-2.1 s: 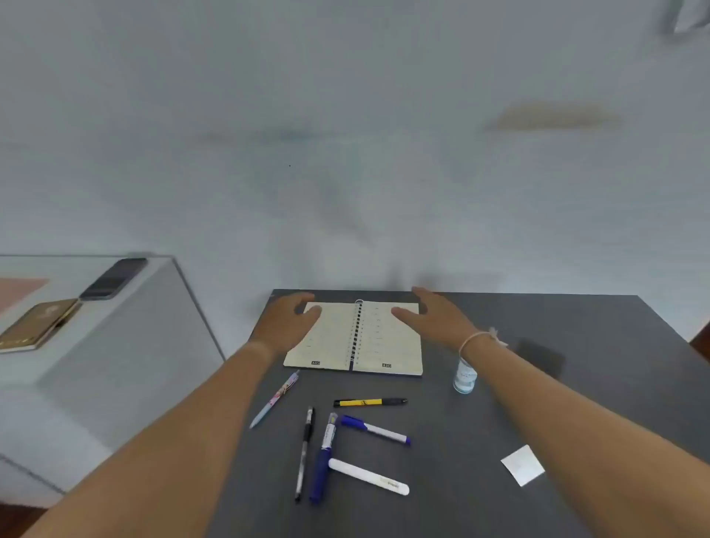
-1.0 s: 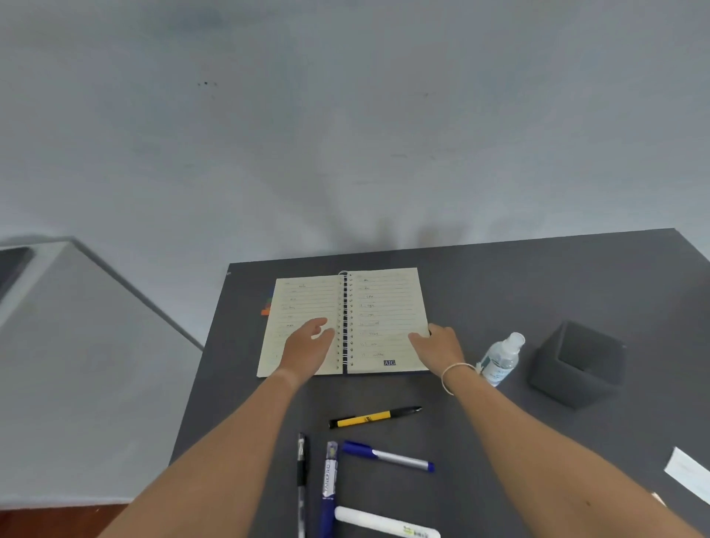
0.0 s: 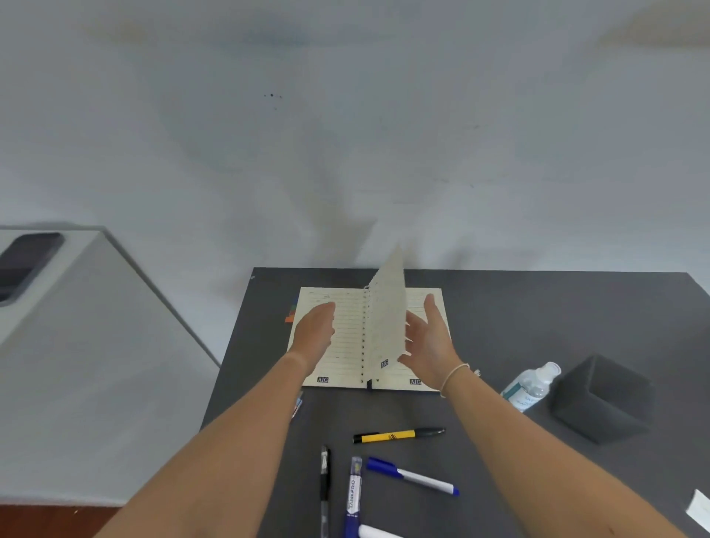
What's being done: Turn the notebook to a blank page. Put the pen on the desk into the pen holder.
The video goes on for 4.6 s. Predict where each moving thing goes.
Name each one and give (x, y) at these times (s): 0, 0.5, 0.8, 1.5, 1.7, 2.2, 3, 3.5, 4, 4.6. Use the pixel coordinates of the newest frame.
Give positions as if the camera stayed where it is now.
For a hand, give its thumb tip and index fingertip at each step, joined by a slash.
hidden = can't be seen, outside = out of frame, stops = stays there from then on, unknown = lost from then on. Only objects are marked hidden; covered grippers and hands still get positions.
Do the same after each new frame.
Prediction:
light blue patterned pen: (297, 405) (297, 405) (297, 405) (297, 405) (297, 405) (297, 405) (287, 429) (307, 471) (323, 468) (545, 315)
black and clear pen: (324, 491) (324, 491) (324, 491) (324, 491) (324, 491) (324, 491) (324, 491) (323, 513) (312, 487) (513, 323)
yellow and black pen: (398, 435) (398, 435) (398, 435) (398, 435) (398, 435) (398, 435) (403, 439) (412, 467) (451, 439) outside
thin white marker with blue cap: (413, 476) (413, 476) (413, 476) (413, 476) (413, 476) (413, 476) (413, 476) (404, 468) (433, 426) (653, 308)
left hand: (333, 309)/(339, 314) (314, 292)/(321, 291) (325, 319)/(319, 294) (336, 366)/(341, 340) (333, 368)/(338, 342) (311, 388)/(311, 366) (284, 439)/(279, 439) (324, 482)/(306, 488) (325, 476)/(317, 478) (523, 314)/(542, 312)
right hand: (427, 295)/(387, 307) (397, 302)/(374, 319) (401, 317)/(393, 326) (396, 366)/(400, 336) (398, 367)/(400, 339) (411, 385)/(405, 366) (411, 443)/(411, 442) (415, 479)/(416, 467) (450, 457)/(459, 459) (673, 334)/(662, 320)

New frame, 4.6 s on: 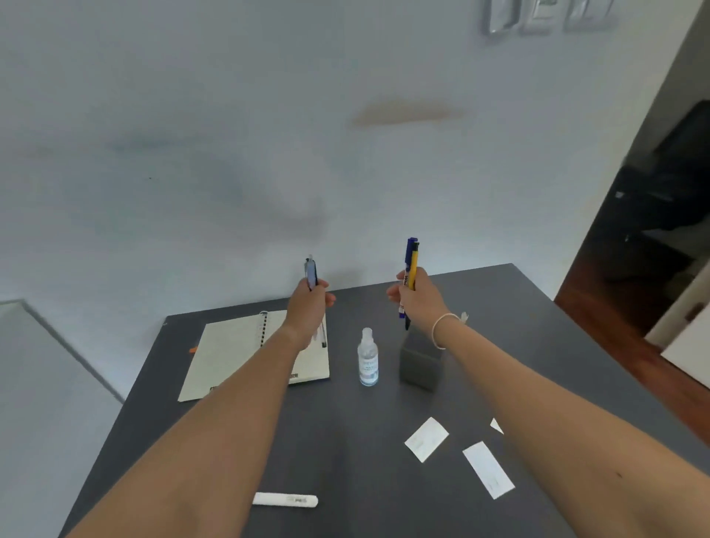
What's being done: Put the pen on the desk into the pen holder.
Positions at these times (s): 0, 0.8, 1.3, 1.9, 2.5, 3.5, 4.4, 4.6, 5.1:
light blue patterned pen: (313, 283) (407, 304) (437, 353) stops
black and clear pen: (317, 300) (407, 305) (416, 334) stops
yellow and black pen: (412, 277) (457, 308) (440, 341) stops
thin white marker with blue cap: (406, 274) (451, 308) (423, 335) stops
thick blue marker: (230, 490) (230, 490) (230, 490) (230, 490) (230, 490) (253, 387) (416, 316) (415, 323) (410, 334)
white highlighter: (283, 500) (283, 500) (283, 500) (283, 500) (283, 500) (304, 399) (453, 320) (449, 331) (440, 344)
left hand: (316, 290)/(327, 286) (412, 306)/(418, 299) (408, 306)/(416, 298) (371, 291)/(379, 281) (214, 410)/(219, 396) (261, 376)/(253, 367) (420, 300)/(412, 282) (416, 312)/(410, 298) (413, 328)/(407, 318)
right hand: (404, 284)/(398, 277) (447, 315)/(445, 305) (451, 322)/(445, 306) (424, 302)/(411, 287) (287, 416)/(274, 407) (315, 397)/(312, 397) (457, 310)/(459, 310) (454, 320)/(455, 321) (447, 331)/(444, 326)

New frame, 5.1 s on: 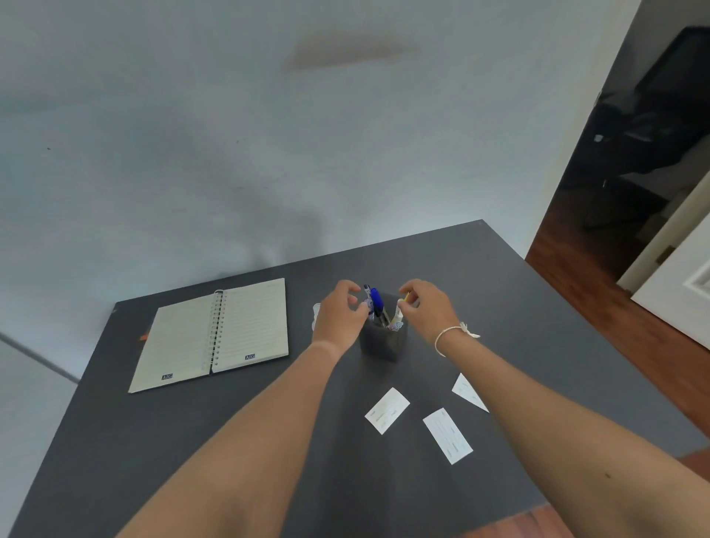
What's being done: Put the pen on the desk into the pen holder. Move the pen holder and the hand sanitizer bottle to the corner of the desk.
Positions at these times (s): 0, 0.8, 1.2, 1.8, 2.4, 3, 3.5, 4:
light blue patterned pen: (393, 324) (393, 324) (396, 327) (410, 290) (408, 235) (394, 228) (393, 226) (394, 222)
black and clear pen: (369, 297) (369, 297) (374, 299) (378, 270) (373, 226) (363, 220) stops
yellow and black pen: (387, 318) (387, 318) (393, 312) (402, 277) (401, 226) (387, 223) stops
thin white marker with blue cap: (377, 302) (377, 302) (380, 299) (386, 269) (379, 223) (369, 220) stops
thick blue marker: (364, 307) (368, 312) (367, 313) (382, 283) (380, 236) (368, 229) (369, 228) (370, 224)
white highlighter: (398, 314) (401, 310) (402, 309) (410, 274) (402, 222) (389, 218) stops
black mesh pen holder: (383, 334) (383, 334) (382, 333) (395, 297) (394, 248) (382, 241) stops
left hand: (366, 301)/(360, 290) (361, 353)/(353, 322) (360, 344)/(367, 317) (377, 308)/(374, 288) (382, 261)/(375, 247) (372, 251)/(364, 239) stops
right hand: (404, 300)/(401, 295) (405, 356)/(412, 332) (393, 350)/(407, 325) (407, 313)/(408, 296) (411, 255)/(406, 239) (395, 247)/(393, 235) (394, 245)/(394, 232) (403, 249)/(404, 235)

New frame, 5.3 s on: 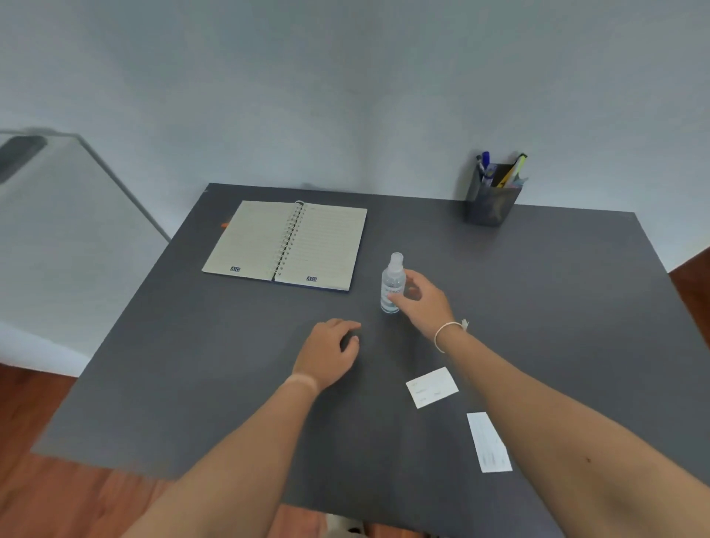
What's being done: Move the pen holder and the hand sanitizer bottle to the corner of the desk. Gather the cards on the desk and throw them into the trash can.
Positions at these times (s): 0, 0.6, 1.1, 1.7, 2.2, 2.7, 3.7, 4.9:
hand sanitizer bottle: (393, 284) (420, 272) (534, 217) (564, 188) (542, 188) (543, 187) (547, 193) (547, 193)
left hand: (353, 338)/(358, 326) (363, 326)/(369, 312) (436, 293)/(438, 281) (489, 264)/(478, 260) (488, 272)/(476, 259) (490, 270)/(478, 257) (492, 317)/(484, 291) (424, 408)/(422, 390)
right hand: (390, 294)/(395, 273) (414, 276)/(421, 262) (533, 213)/(543, 200) (565, 182)/(567, 174) (541, 189)/(544, 176) (542, 188)/(546, 173) (564, 279)/(567, 257) (561, 438)/(555, 417)

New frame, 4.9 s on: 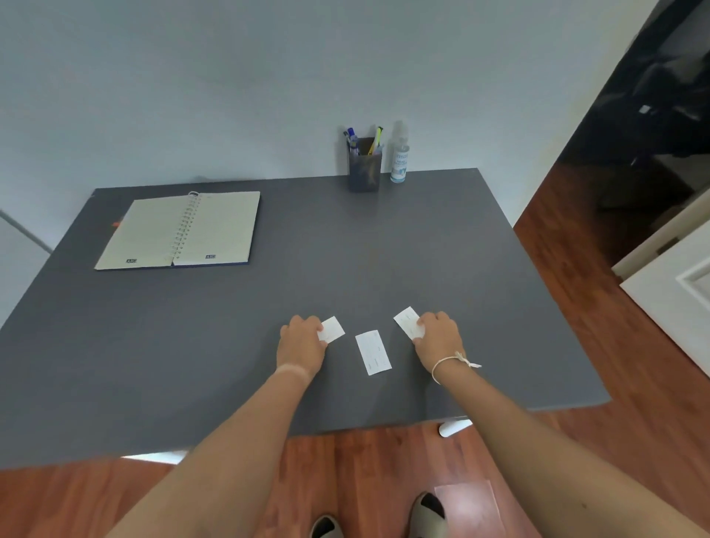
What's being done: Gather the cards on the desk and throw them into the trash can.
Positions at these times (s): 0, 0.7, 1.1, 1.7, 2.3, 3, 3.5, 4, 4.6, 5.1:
white card: (330, 331) (327, 335) (322, 333) (327, 322) (335, 306) (359, 302) (356, 303) (353, 310) (330, 337) (322, 347)
white card: (409, 324) (406, 324) (406, 322) (400, 330) (386, 300) (364, 302) (359, 303) (353, 311) (331, 337) (322, 348)
left hand: (318, 339)/(318, 327) (316, 347)/(320, 337) (314, 346)/(318, 334) (316, 333)/(327, 318) (320, 315)/(324, 292) (345, 306)/(349, 288) (339, 307)/(350, 293) (333, 316)/(344, 302) (310, 345)/(321, 330) (301, 358)/(312, 341)
right hand: (425, 336)/(423, 324) (429, 335)/(421, 325) (411, 334)/(420, 319) (425, 334)/(414, 327) (406, 302)/(398, 289) (384, 299)/(376, 285) (383, 302)/(373, 291) (379, 309)/(369, 298) (381, 351)/(369, 325) (382, 355)/(356, 324)

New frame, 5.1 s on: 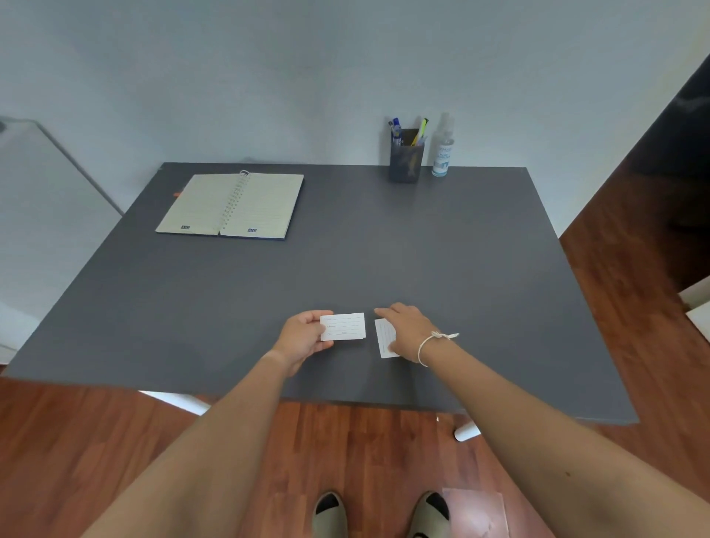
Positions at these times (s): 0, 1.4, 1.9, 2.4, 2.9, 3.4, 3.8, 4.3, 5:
white card: (343, 326) (370, 290) (369, 295) (379, 291) (404, 285) (448, 277) (494, 264) (539, 249) (580, 237)
white card: (343, 326) (370, 290) (369, 295) (379, 291) (404, 285) (448, 277) (494, 264) (539, 249) (580, 237)
white card: (387, 338) (377, 290) (369, 295) (379, 291) (406, 285) (453, 276) (501, 262) (544, 245) (586, 233)
left hand: (321, 331)/(333, 317) (347, 295)/(357, 281) (350, 299)/(359, 283) (359, 295)/(370, 276) (383, 286)/(397, 272) (428, 279)/(439, 264) (476, 262)/(488, 251) (519, 241)/(534, 234) (555, 229)/(555, 220)
right hand: (398, 340)/(377, 307) (399, 289)/(397, 284) (393, 294)/(392, 282) (399, 297)/(392, 274) (425, 291)/(415, 273) (469, 284)/(458, 267) (515, 275)/(506, 257) (554, 263)/(551, 246) (589, 250)/(592, 235)

